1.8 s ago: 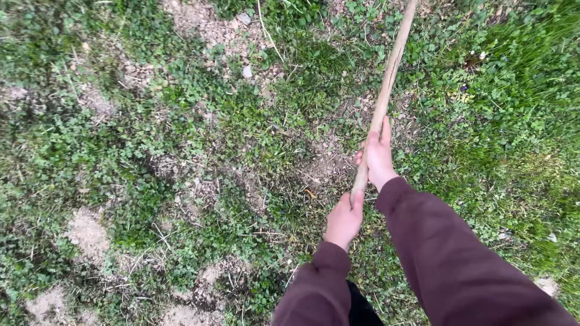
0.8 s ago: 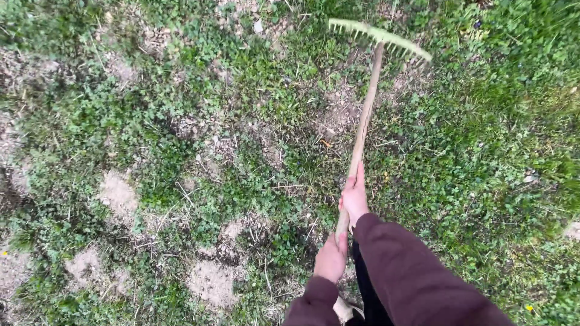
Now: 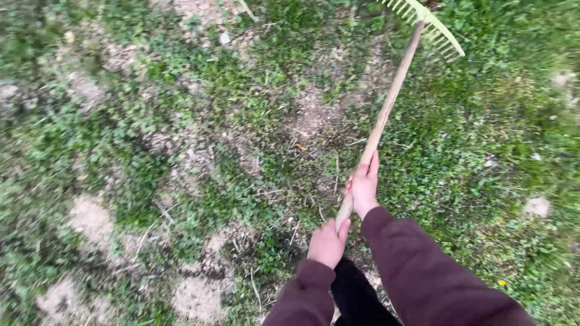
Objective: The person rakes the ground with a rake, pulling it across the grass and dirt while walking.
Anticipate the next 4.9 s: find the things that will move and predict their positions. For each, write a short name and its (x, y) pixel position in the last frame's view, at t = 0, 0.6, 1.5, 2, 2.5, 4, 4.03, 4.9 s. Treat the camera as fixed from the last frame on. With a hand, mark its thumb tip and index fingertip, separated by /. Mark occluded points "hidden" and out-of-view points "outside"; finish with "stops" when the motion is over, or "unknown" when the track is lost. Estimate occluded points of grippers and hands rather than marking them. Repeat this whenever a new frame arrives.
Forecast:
wooden-handled rake with light green head: (385, 113) (448, 82) (360, 156) (248, 181) (187, 103) hidden hidden (332, 68)
left hand: (348, 222)/(337, 230) (410, 151)/(399, 166) (304, 244)/(295, 254) (189, 309)/(194, 311) (197, 197)/(204, 195) unknown
right hand: (365, 165)/(375, 152) (429, 119)/(436, 115) (337, 190)/(349, 183) (213, 238)/(239, 216) (204, 285)/(192, 261) unknown

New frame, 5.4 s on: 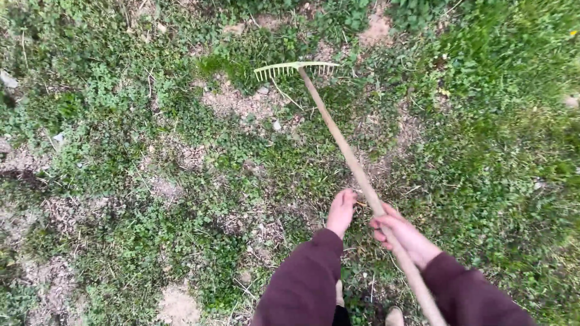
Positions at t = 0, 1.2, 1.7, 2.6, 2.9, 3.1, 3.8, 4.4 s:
wooden-handled rake with light green head: (352, 161) (322, 182) (352, 281) (287, 198) (279, 174) (278, 180) (319, 303) (260, 234)
left hand: (349, 192)/(352, 191) (342, 199)/(344, 203) (374, 302)/(378, 308) (304, 208)/(309, 213) (297, 185)/(300, 192) (299, 195)/(302, 201) outside (275, 250)/(282, 252)
right hand: (373, 215)/(374, 200) (349, 246)/(350, 222) outside (319, 255)/(317, 228) (308, 225)/(307, 205) (307, 237)/(307, 217) outside (265, 304)/(276, 276)

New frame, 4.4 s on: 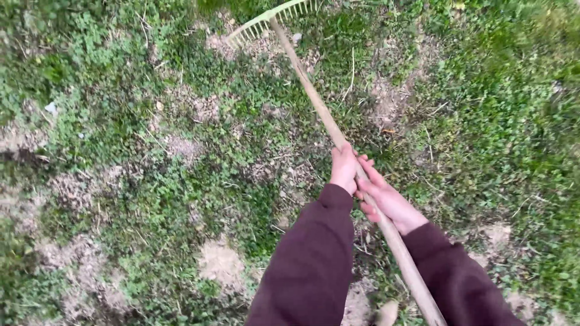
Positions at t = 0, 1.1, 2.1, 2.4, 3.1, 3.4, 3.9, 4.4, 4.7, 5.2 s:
wooden-handled rake with light green head: (330, 123) (356, 242) (382, 150) (371, 150) (340, 239) (329, 291) (264, 251) (124, 87) (101, 30) (101, 66)
left hand: (344, 143)/(349, 148) (370, 266)/(372, 274) (391, 177)/(388, 179) (384, 177)/(375, 179) (353, 270)/(345, 266) outside (291, 279)/(293, 280) (148, 112)/(168, 110) (95, 64)/(112, 61) (115, 90)/(108, 83)
right hand: (359, 180)/(359, 158) outside/(379, 308) (396, 201)/(397, 185) (382, 199)/(385, 186) (345, 324)/(352, 302) outside outside (143, 175)/(154, 142) (124, 74)/(136, 58) (136, 125)/(153, 115)

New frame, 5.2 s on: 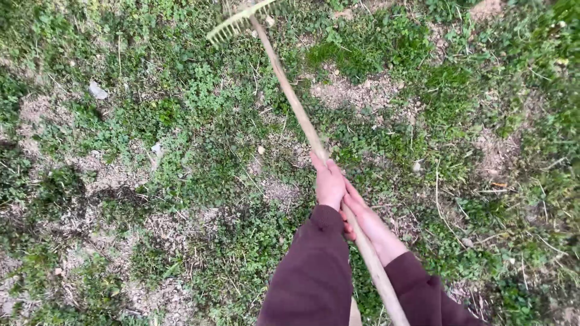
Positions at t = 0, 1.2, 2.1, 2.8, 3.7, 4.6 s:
wooden-handled rake with light green head: (310, 134) outside (252, 115) (258, 106) outside (234, 241)
left hand: (331, 161)/(311, 150) outside (277, 139)/(279, 140) (280, 131)/(279, 136) outside (269, 264)/(273, 262)
right hand: (344, 194)/(344, 181) outside (289, 177)/(291, 157) (289, 169)/(292, 154) outside outside/(280, 313)

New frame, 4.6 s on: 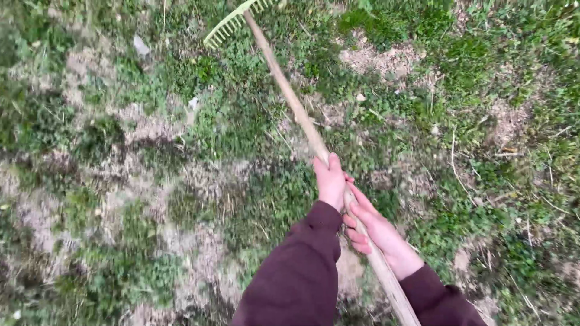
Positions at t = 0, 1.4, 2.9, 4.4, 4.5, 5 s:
wooden-handled rake with light green head: (308, 127) (265, 184) (135, 110) (211, 254) (212, 271) (185, 287)
left hand: (331, 155)/(332, 157) (285, 214)/(286, 219) (131, 161)/(148, 151) (243, 284)/(243, 283) (247, 300)/(248, 299) (225, 325)/(224, 322)
right hand: (351, 203)/(347, 183) (280, 265)/(284, 249) (153, 146)/(158, 132) outside/(233, 325) outside outside

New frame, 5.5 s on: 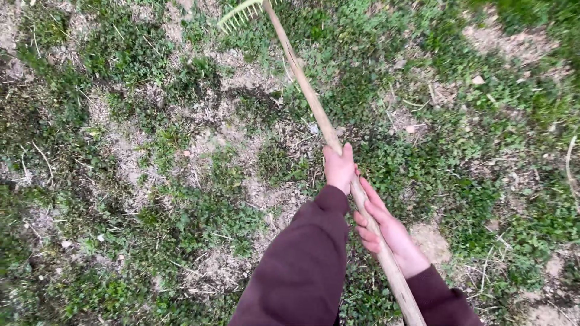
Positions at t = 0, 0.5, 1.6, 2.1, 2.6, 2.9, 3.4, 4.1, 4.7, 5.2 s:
wooden-handled rake with light green head: (322, 120) (297, 113) (344, 324) (300, 287) (223, 182) (210, 148) (210, 164) (245, 290) outside (191, 254)
left hand: (346, 143)/(341, 148) (314, 134)/(310, 138) outside (334, 325)/outside (253, 208)/(252, 213) (241, 177)/(241, 180) (236, 190)/(235, 193) (272, 323)/outside outside (226, 286)/(225, 289)
right hand: (365, 204)/(360, 179) (328, 160)/(324, 153) outside outside (248, 259)/(243, 259) (228, 210)/(223, 217) (225, 224)/(222, 231) outside outside outside

